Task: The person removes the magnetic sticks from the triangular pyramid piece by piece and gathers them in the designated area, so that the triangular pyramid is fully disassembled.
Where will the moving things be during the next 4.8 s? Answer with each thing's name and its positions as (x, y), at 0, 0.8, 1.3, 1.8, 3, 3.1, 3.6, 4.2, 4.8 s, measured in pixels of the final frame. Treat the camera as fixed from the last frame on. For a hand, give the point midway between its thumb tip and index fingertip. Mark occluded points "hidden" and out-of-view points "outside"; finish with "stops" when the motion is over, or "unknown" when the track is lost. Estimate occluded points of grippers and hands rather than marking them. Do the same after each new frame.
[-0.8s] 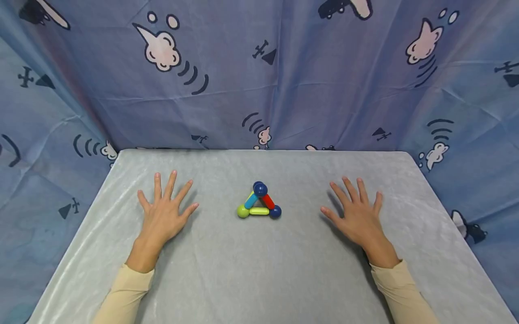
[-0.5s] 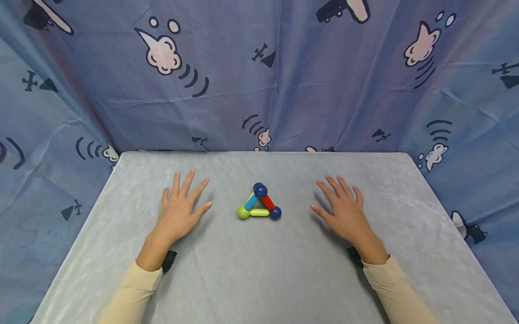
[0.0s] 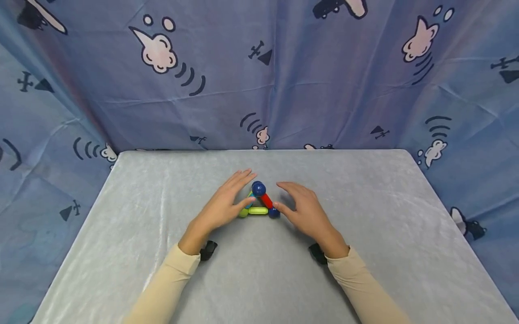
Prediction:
magnetic stick-and-ball structure: (259, 203) (261, 222) (261, 222) (260, 218) (256, 220) (254, 221) (255, 228) (255, 230) (258, 222)
dark blue magnetic ball: (259, 189) (259, 207) (255, 204) (235, 204) (224, 214) stops
yellow-green magnetic stick: hidden hidden hidden (247, 203) (238, 209) stops
light blue magnetic stick: (251, 199) (251, 220) (252, 222) (243, 220) (236, 224) stops
dark blue magnetic ball: (256, 184) hidden hidden (254, 201) (252, 203) (253, 202) hidden hidden (252, 201)
left hand: (264, 187) (272, 207) (269, 205) (247, 205) (235, 213) stops
right hand: (283, 195) (270, 210) (272, 211) (285, 209) (270, 207) (262, 207) (241, 210) (240, 211) (239, 224)

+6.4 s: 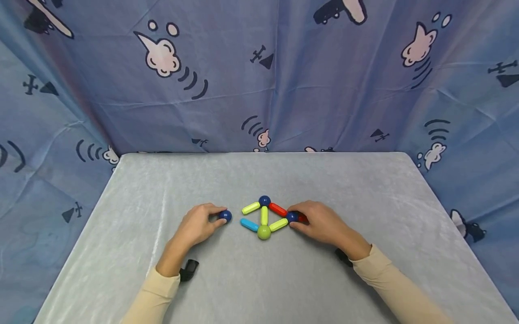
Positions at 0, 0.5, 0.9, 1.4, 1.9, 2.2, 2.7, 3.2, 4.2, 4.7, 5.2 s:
dark blue magnetic ball: (225, 216) (226, 216) (225, 216) (222, 202) (218, 185) stops
left hand: (236, 214) (236, 214) (236, 215) (232, 201) (228, 184) (229, 181) (229, 183) (231, 181) (265, 209) stops

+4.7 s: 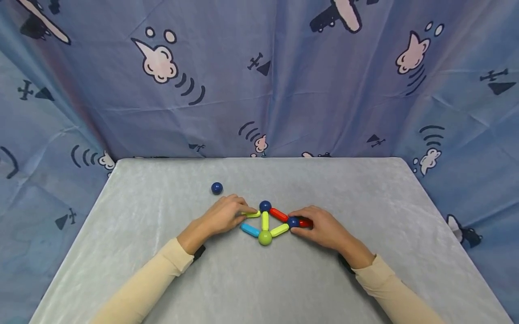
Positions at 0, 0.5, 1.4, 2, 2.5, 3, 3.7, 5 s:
yellow-green magnetic stick: (251, 214) (251, 216) (250, 215) (249, 215) (249, 215) (245, 214) (209, 203) (200, 199)
left hand: (261, 215) (259, 215) (257, 216) (257, 216) (257, 216) (252, 214) (217, 203) (208, 200)

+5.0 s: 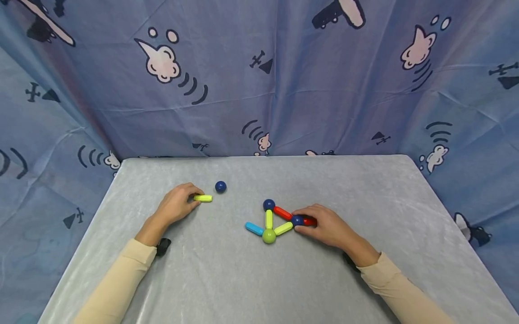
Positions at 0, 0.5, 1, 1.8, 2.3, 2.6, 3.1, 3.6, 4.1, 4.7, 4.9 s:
magnetic stick-and-ball structure: (278, 221) (277, 220) (275, 220) (268, 216) (268, 216) (268, 215) (273, 215) stops
light blue magnetic stick: (255, 229) (253, 228) (252, 228) (244, 225) (243, 228) (243, 228) (240, 230) stops
dark blue magnetic ball: (269, 205) (268, 205) (266, 204) (258, 200) (259, 200) (259, 200) (263, 199) stops
left hand: (212, 199) (211, 198) (212, 197) (257, 227) (256, 230) (256, 230) (254, 231) (248, 232) stops

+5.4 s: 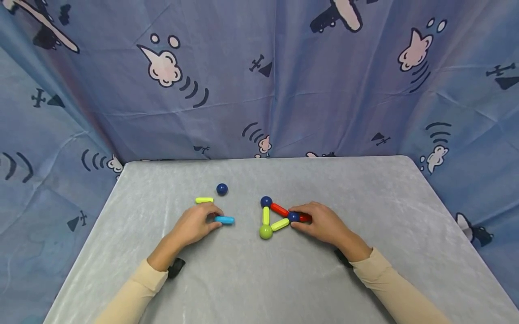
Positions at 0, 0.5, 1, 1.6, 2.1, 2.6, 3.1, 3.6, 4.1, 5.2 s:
magnetic stick-and-ball structure: (276, 217) (276, 217) (275, 217) (276, 217) (276, 217) (276, 217) (276, 217) (265, 229) (262, 245) (272, 228)
light blue magnetic stick: (225, 220) (205, 209) (203, 209) stops
dark blue magnetic ball: (266, 202) (266, 202) (266, 202) (266, 202) (266, 202) (266, 202) (266, 203) (251, 215) (244, 230) (231, 226)
left hand: (232, 221) (212, 210) (209, 209) (209, 207) (210, 206) (209, 206) (208, 205) (238, 218) (256, 230) (244, 226)
right hand: (299, 219) (299, 218) (299, 219) (299, 219) (299, 219) (299, 218) (299, 218) (287, 225) (263, 229) (297, 222)

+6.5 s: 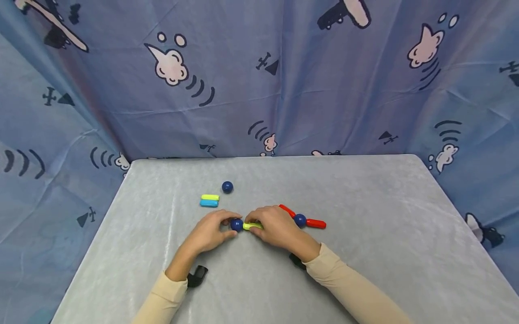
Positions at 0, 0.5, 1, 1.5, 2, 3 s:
magnetic stick-and-ball structure: (289, 218) (290, 217) (290, 218) (270, 226) (276, 226) (276, 225)
right hand: (256, 226) (256, 226) (256, 226) (265, 227) (277, 229) (276, 228)

